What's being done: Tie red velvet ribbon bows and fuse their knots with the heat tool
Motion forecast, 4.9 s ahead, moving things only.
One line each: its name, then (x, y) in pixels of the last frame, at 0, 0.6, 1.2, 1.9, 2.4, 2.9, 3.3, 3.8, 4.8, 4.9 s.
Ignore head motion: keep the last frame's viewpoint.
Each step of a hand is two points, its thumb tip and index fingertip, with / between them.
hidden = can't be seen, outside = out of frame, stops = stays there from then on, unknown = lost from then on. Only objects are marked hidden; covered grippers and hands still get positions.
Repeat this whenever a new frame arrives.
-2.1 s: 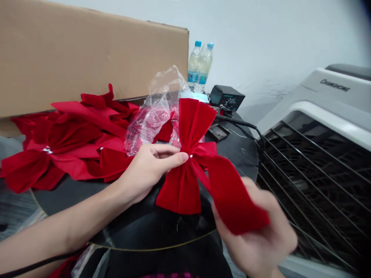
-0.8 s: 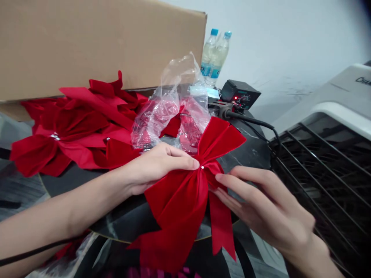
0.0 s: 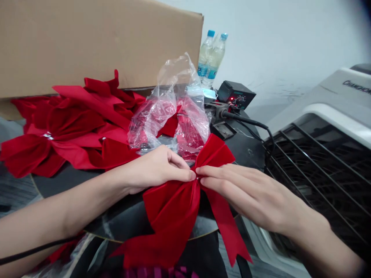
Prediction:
red velvet bow: (197, 177) (191, 183) (190, 188) (191, 193) (197, 174) (195, 160) (195, 157) (196, 158) (192, 164) (191, 165)
left hand: (196, 181)/(195, 183) (189, 188)/(177, 191) (189, 196)/(186, 202) (194, 202)/(186, 201) (194, 181)/(196, 181) (196, 167)/(198, 161) (197, 159)/(196, 155) (193, 162)/(189, 154) (196, 165)/(194, 168) (192, 168)/(192, 169)
right hand: (221, 189)/(202, 186) (201, 186)/(193, 186) (196, 185)/(192, 181) (196, 184)/(189, 192) (208, 188)/(207, 179) (212, 175)/(213, 164) (202, 170)/(200, 174) (201, 169)/(193, 167) (216, 173)/(219, 161) (211, 172)/(202, 168)

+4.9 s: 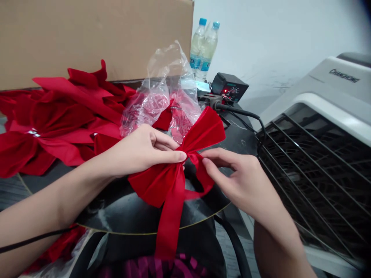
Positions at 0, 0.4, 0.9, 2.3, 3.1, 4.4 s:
red velvet bow: (185, 156) (183, 156) (187, 156) (187, 145) (185, 150) (181, 154)
black soldering iron: (227, 108) (227, 108) (227, 108) (233, 109) (270, 147) (227, 161)
left hand: (186, 158)/(187, 160) (181, 158)/(184, 165) (191, 159)/(181, 136) (187, 144)/(188, 142) (184, 151)/(188, 147) (183, 157)/(189, 149)
right hand: (204, 162)/(197, 159) (248, 181)/(244, 183) (200, 164)/(195, 160) (220, 109)/(226, 104) (283, 145)/(284, 150) (220, 160)/(224, 160)

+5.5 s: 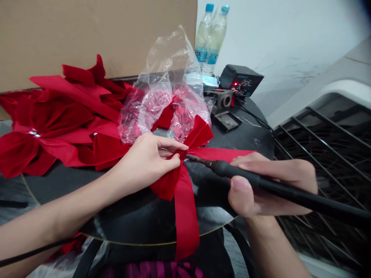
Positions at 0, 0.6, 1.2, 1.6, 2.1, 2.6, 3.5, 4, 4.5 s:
red velvet bow: (183, 156) (182, 156) (182, 157) (182, 152) (181, 151) (182, 150) outside outside (11, 249)
black soldering iron: (237, 172) (230, 175) (227, 175) (298, 121) (266, 97) (238, 98) (235, 102) stops
right hand: (231, 171)/(235, 169) (220, 173)/(224, 170) (219, 177)/(225, 173) (301, 117)/(325, 123) (263, 93)/(273, 98) (228, 101)/(231, 99) (222, 109)/(224, 118) (191, 146)/(205, 160) (37, 133)/(24, 121)

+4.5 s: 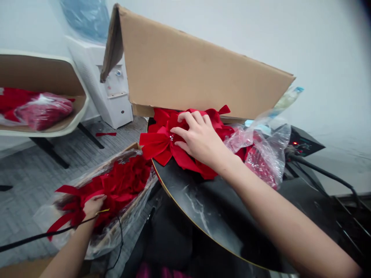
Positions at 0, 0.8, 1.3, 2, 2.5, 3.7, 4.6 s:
red velvet bow: (172, 138) (240, 157) (267, 205) (256, 186) stops
short red velvet strip: hidden hidden hidden (272, 159) (282, 153) (278, 166) (288, 183)
left hand: (113, 190)/(109, 187) (262, 176)/(259, 154) (288, 216)/(278, 211) (279, 159)/(269, 150) (280, 154)/(279, 151) (279, 168)/(281, 163) (291, 182)/(286, 182)
right hand: (179, 139)/(175, 129) (284, 212)/(279, 189) (242, 157)/(242, 157) (287, 165)/(283, 153) (285, 162)/(290, 160) (280, 170)/(274, 170) (296, 187)/(291, 190)

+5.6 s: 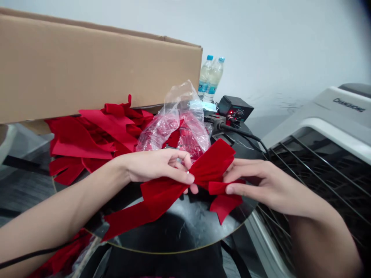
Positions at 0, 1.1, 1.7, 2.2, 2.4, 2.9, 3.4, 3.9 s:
red velvet bow: (191, 177) (197, 165) (197, 163) (197, 163) (198, 162) (198, 162) (202, 169) (204, 176)
short red velvet strip: (220, 188) (198, 164) (198, 164) (199, 163) (199, 162) (199, 162) (203, 168) (204, 175)
left hand: (198, 179)/(187, 170) (200, 168)/(198, 169) (199, 163)/(192, 164) (197, 162)/(194, 157) (195, 161)/(193, 156) (196, 161)/(193, 156) (200, 165)/(197, 160) (202, 176)/(197, 167)
right hand: (222, 186)/(219, 190) (197, 169)/(197, 175) (198, 170)/(198, 174) (200, 168)/(201, 174) (201, 168)/(202, 174) (201, 169)/(202, 176) (205, 177)/(209, 181) (206, 181)/(211, 186)

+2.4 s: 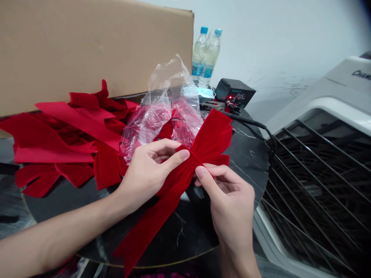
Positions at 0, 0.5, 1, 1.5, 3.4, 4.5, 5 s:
red velvet bow: (194, 160) (194, 160) (199, 169) (201, 177) (199, 190) (188, 164) (191, 169)
short red velvet strip: (195, 160) (195, 160) (200, 168) (202, 176) (199, 187) (198, 164) (201, 174)
left hand: (191, 159)/(187, 153) (192, 159)/(187, 153) (196, 164)/(192, 159) (199, 179)/(192, 167) (204, 188)/(196, 193) (187, 173)/(179, 160) (194, 164)/(185, 169)
right hand: (198, 168)/(199, 174) (197, 169)/(200, 177) (203, 177)/(208, 182) (204, 183)/(211, 189) unknown

